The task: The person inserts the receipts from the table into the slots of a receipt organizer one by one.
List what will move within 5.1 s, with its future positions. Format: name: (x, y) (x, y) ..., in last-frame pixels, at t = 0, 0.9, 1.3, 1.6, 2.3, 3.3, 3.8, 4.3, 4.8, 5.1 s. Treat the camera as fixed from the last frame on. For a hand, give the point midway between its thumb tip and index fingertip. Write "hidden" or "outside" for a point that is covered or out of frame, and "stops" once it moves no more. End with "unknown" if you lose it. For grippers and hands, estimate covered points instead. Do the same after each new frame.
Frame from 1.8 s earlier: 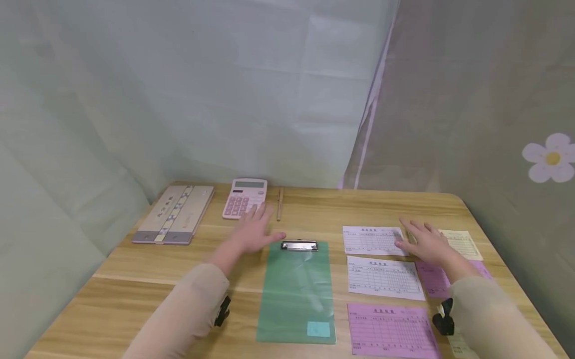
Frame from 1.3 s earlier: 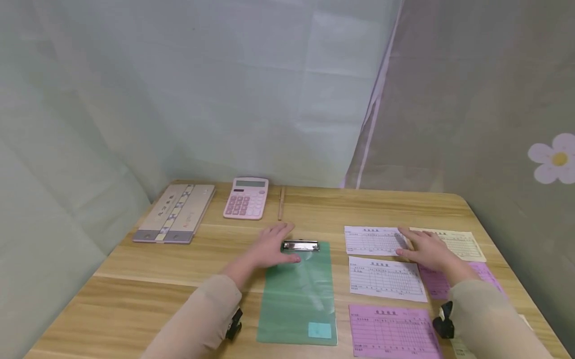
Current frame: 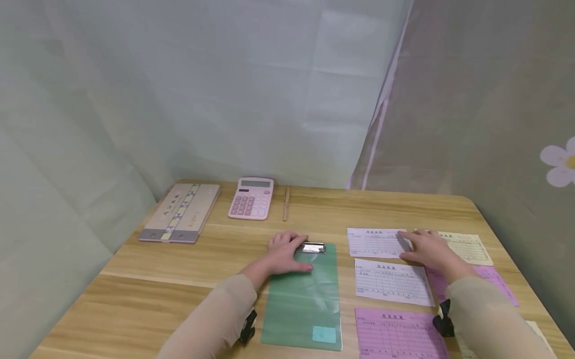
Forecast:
white paper receipt: (378, 242) (377, 241) (378, 237) (380, 233) (376, 227) (332, 273) (310, 280) (307, 280) stops
right hand: (390, 245) (389, 245) (390, 233) (394, 226) (391, 218) (346, 259) (324, 269) (316, 267) stops

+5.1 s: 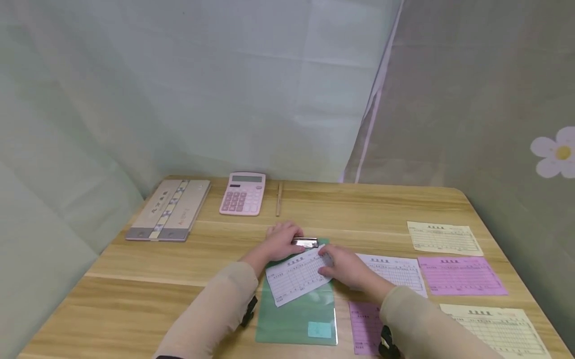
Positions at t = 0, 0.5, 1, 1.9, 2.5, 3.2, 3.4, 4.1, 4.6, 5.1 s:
white paper receipt: (299, 275) (299, 272) (298, 261) (303, 260) (296, 260) stops
white paper receipt: (395, 272) (395, 272) (395, 272) (395, 272) (395, 272) (395, 272) (383, 277) (379, 274) (372, 272) (366, 272)
right hand: (309, 263) (309, 261) (308, 256) (313, 256) (347, 254) (391, 270) (396, 276) (397, 275) (388, 274) (386, 271)

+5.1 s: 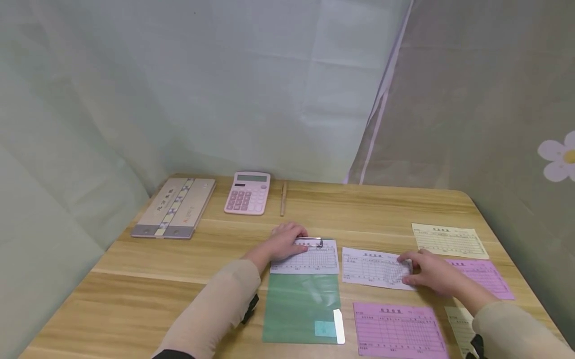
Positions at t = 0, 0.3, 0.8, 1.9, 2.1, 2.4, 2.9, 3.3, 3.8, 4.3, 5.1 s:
white paper receipt: (377, 269) (377, 269) (379, 267) (379, 251) (376, 252) (358, 259) (321, 275) (309, 278) (306, 278) (306, 276) (305, 272)
right hand: (390, 272) (390, 271) (392, 267) (393, 238) (389, 238) (369, 244) (330, 259) (319, 261) (314, 261) stops

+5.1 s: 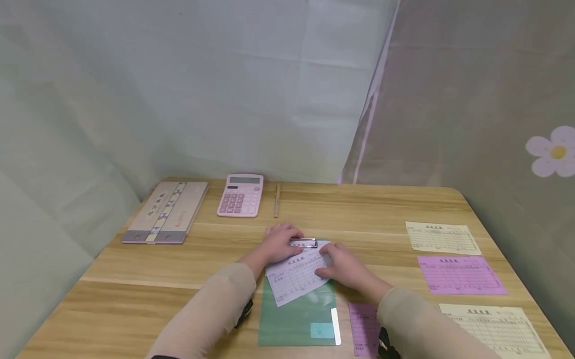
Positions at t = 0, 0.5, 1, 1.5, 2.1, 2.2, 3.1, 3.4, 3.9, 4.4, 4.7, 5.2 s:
white paper receipt: (300, 273) (297, 271) (296, 267) (296, 262) stops
pink paper receipt: (364, 330) (364, 330) (364, 330) (364, 330) (364, 330) (364, 330) (364, 330) (364, 330) (364, 330) (394, 331) (393, 328) (391, 322)
right hand: (308, 264) (307, 262) (306, 258) (306, 255) (307, 255) (307, 256) (360, 271) (374, 282) (395, 304) (403, 319) (401, 319) (400, 312)

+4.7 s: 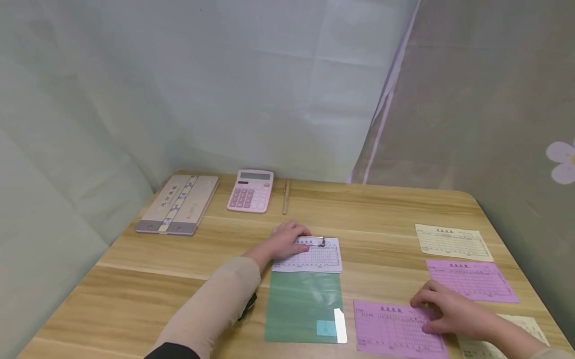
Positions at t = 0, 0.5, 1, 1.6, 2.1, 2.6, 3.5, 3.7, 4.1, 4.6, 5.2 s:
pink paper receipt: (400, 328) (398, 321) (396, 312) (403, 300) (403, 287) (401, 278) (399, 252) (383, 254) (350, 262) (325, 272) (312, 273)
right hand: (407, 320) (407, 314) (406, 307) (410, 288) (410, 270) (410, 271) (411, 239) (395, 240) (359, 246) (335, 257) (321, 260)

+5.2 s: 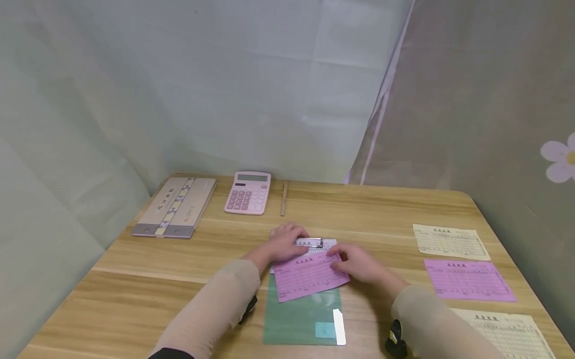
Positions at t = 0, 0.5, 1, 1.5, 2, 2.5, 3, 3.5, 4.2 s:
pink paper receipt: (310, 274) (306, 273) (305, 272) (302, 270) (301, 263) (302, 258) (302, 258) (307, 257) (307, 257)
right hand: (319, 261) (314, 265) (313, 265) (310, 261) (311, 256) (311, 252) (312, 252) (341, 252) (433, 237)

